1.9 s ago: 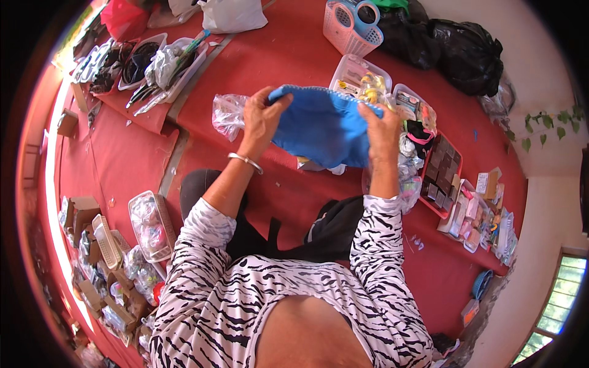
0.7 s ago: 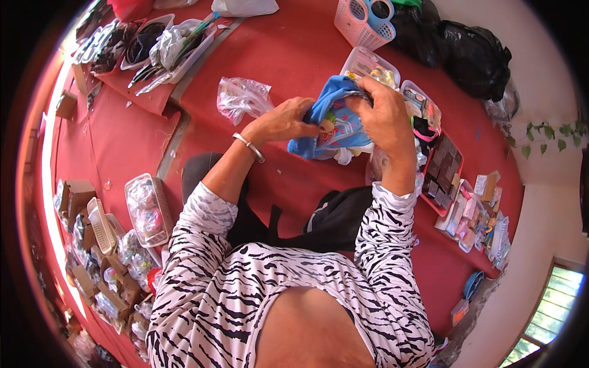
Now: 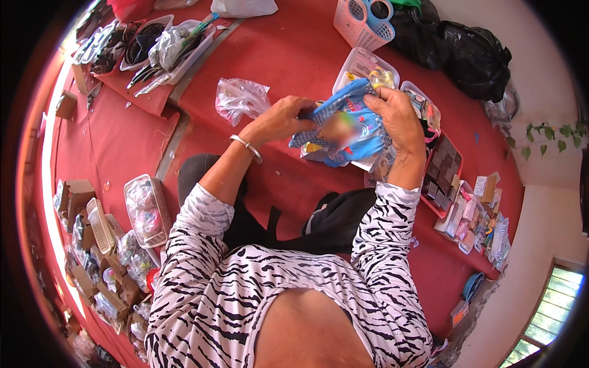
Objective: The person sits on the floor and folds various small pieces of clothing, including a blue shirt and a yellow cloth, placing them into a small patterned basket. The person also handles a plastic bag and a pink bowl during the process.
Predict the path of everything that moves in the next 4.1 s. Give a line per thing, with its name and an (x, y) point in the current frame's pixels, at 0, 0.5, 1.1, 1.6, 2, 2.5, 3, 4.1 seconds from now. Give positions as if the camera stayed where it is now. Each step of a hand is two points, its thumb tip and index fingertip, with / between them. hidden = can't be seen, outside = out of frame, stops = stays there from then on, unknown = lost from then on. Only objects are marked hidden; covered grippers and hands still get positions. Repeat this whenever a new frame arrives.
blue cartoon-print cloth: (346, 127) (300, 101) (309, 105) (309, 111) (315, 112) (324, 110) (328, 107) (322, 101)
left hand: (315, 128)/(318, 112) (297, 99)/(297, 90) (284, 82)/(297, 79) (293, 87)/(302, 81) (304, 87)/(304, 85) (296, 93)/(298, 93) (304, 82)/(307, 78) (309, 97)/(305, 79)
right hand: (367, 96)/(362, 99) (314, 117)/(324, 111) (334, 91)/(334, 88) (329, 92)/(322, 90) (327, 99)/(321, 93) (338, 100)/(335, 95) (345, 92)/(338, 89) (333, 111)/(330, 86)

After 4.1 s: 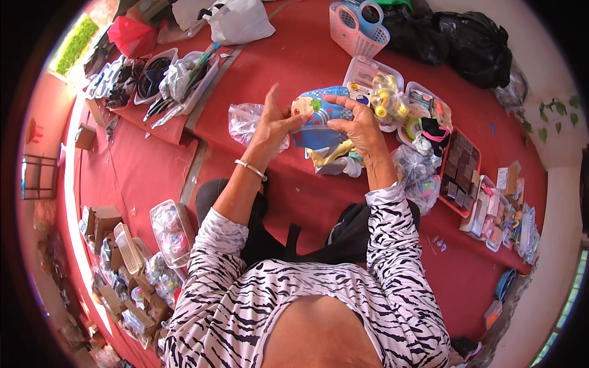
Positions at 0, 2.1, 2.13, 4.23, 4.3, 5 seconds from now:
blue cartoon-print cloth: (320, 117) (297, 106) (294, 108) (285, 82) (286, 82) (312, 118)
yellow cloth: (331, 155) (331, 155) (331, 155) (245, 122) (247, 122) (265, 107)
left hand: (306, 115)/(301, 97) (288, 108)/(293, 106) (286, 104)/(290, 102) (277, 120)/(291, 105) (290, 124)/(298, 107) (308, 112)/(305, 92)
right hand: (331, 125)/(325, 101) (309, 131)/(312, 119) (321, 123)/(326, 108) (279, 153)/(269, 138) (282, 141)/(274, 128) (282, 134)/(291, 92)

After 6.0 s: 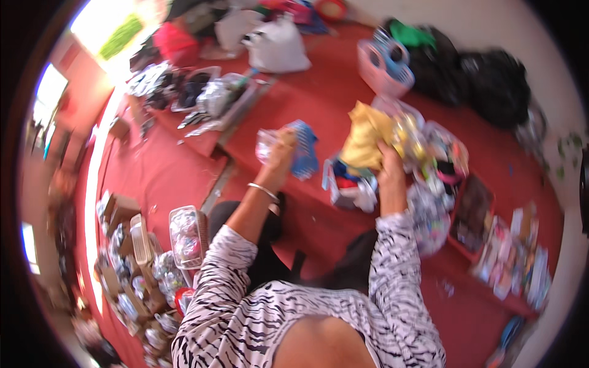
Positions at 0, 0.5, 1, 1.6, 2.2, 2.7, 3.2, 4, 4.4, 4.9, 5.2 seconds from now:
blue cartoon-print cloth: (300, 149) (339, 173) (338, 177) (328, 178) (325, 168) (341, 127) (342, 175) (316, 132) (302, 129) (341, 126) (342, 123)
yellow cloth: (365, 136) (386, 134) (364, 138) (323, 147) (325, 137) (334, 150) (342, 146) (341, 139) (330, 138) (346, 151) (350, 147)
left hand: (291, 137)/(295, 135) (332, 162)/(335, 161) (329, 146)/(343, 147) (327, 144)/(332, 143) (320, 137)/(329, 138) (328, 147)/(335, 140) (321, 139)/(337, 134) (335, 155)/(332, 137) (320, 141)/(324, 133) (335, 150)/(337, 134) (343, 148)/(345, 129)
right hand: (376, 137)/(373, 132) (389, 140)/(381, 132) (364, 148)/(369, 134) (349, 157)/(341, 141) (341, 167)/(339, 139) (341, 155)/(353, 141) (353, 153)/(357, 132) (347, 148)/(350, 140) (330, 157)/(345, 145) (344, 160)/(346, 142) (346, 158)/(350, 139)

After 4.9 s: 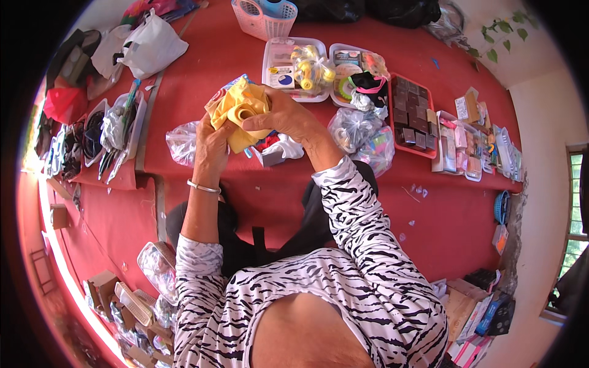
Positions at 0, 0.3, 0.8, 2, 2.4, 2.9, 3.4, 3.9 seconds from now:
blue cartoon-print cloth: (227, 89) (227, 86) (302, 119) (273, 142) (273, 140) (274, 139) (292, 109) (243, 113)
yellow cloth: (241, 112) (246, 105) (292, 93) (260, 126) (258, 125) (262, 121) (293, 79) (256, 90)
left hand: (233, 116)/(230, 99) (240, 110)/(236, 90) (217, 114)/(217, 107) (257, 141)/(239, 136) (264, 146)/(247, 140) (267, 150)/(249, 138) (266, 151)/(245, 137) (250, 120)/(251, 100)
right hand: (242, 123)/(239, 103) (244, 120)/(241, 98) (288, 93)/(293, 82) (261, 115)/(270, 115) (260, 111)/(275, 110) (262, 118)/(274, 108) (298, 84)/(297, 73) (263, 95)/(260, 77)

